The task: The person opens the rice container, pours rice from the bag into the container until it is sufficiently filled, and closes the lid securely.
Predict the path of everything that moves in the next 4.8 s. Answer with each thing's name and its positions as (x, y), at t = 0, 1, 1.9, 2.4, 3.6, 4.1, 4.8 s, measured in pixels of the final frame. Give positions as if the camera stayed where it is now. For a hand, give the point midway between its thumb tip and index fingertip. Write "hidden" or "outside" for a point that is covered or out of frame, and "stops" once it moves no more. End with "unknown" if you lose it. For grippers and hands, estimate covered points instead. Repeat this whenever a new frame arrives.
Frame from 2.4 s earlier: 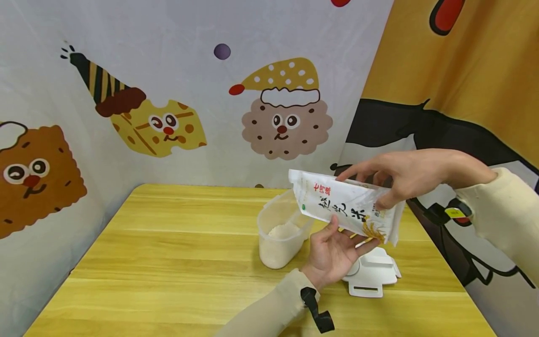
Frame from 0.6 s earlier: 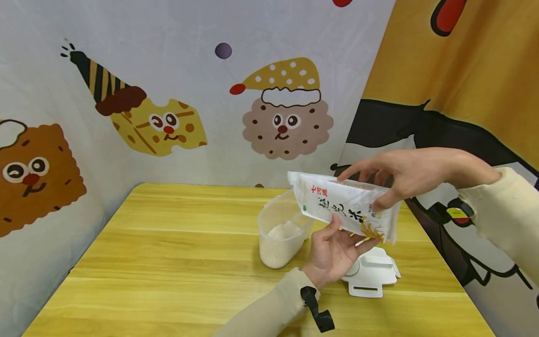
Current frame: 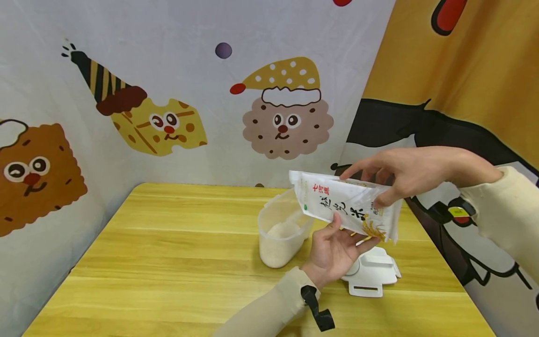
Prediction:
white rice bag: (344, 203) (345, 203) (341, 201) (340, 200) (338, 199) (337, 198) (332, 196)
left hand: (351, 207) (352, 205) (349, 203) (347, 202) (345, 202) stops

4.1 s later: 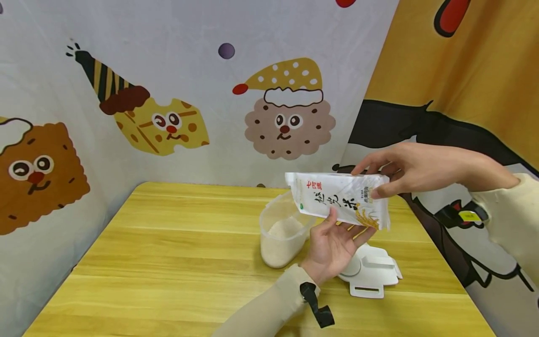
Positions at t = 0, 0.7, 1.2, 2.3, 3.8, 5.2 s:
white rice bag: (339, 198) (334, 196) (332, 195) (324, 196) (314, 189) (298, 185)
left hand: (346, 201) (344, 200) (349, 222) (313, 195) (298, 192) (281, 188)
right hand: (366, 189) (361, 187) (357, 185) (343, 189) (334, 165) (310, 181)

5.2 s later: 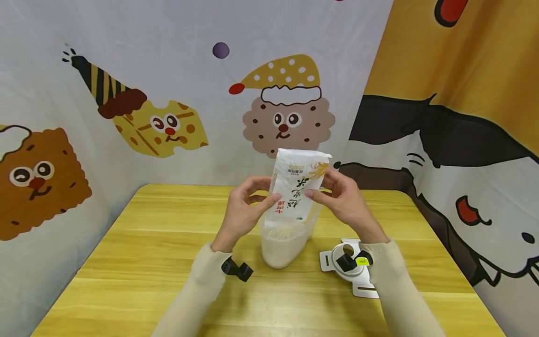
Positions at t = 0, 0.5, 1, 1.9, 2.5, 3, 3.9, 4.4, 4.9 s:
white rice bag: (296, 185) (295, 189) (292, 185) (256, 171) (234, 182) (216, 198) (208, 237) (206, 245) (203, 245)
left hand: (278, 189) (278, 192) (276, 189) (246, 174) (224, 182) (206, 198) (197, 232) (196, 239) (193, 239)
right hand: (308, 181) (306, 185) (310, 190) (316, 214) (312, 219) (309, 221) stops

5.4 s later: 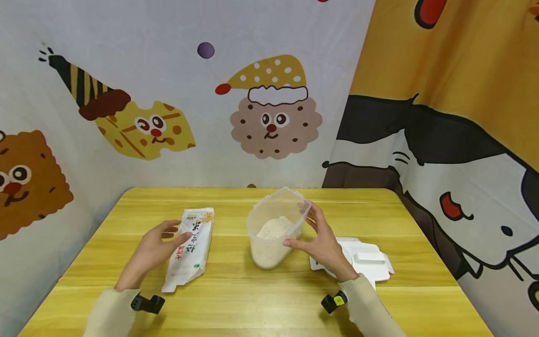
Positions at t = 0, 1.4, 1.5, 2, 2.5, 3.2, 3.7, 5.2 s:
white container lid: (359, 260) (359, 260) (359, 260) (359, 260) (359, 260) (359, 260) (359, 260) (346, 259)
left hand: (186, 228) (256, 227) (260, 230) (264, 232) stops
right hand: (296, 222) (296, 221) (296, 221) (297, 221) (311, 219) (340, 238) (362, 264) (369, 251)

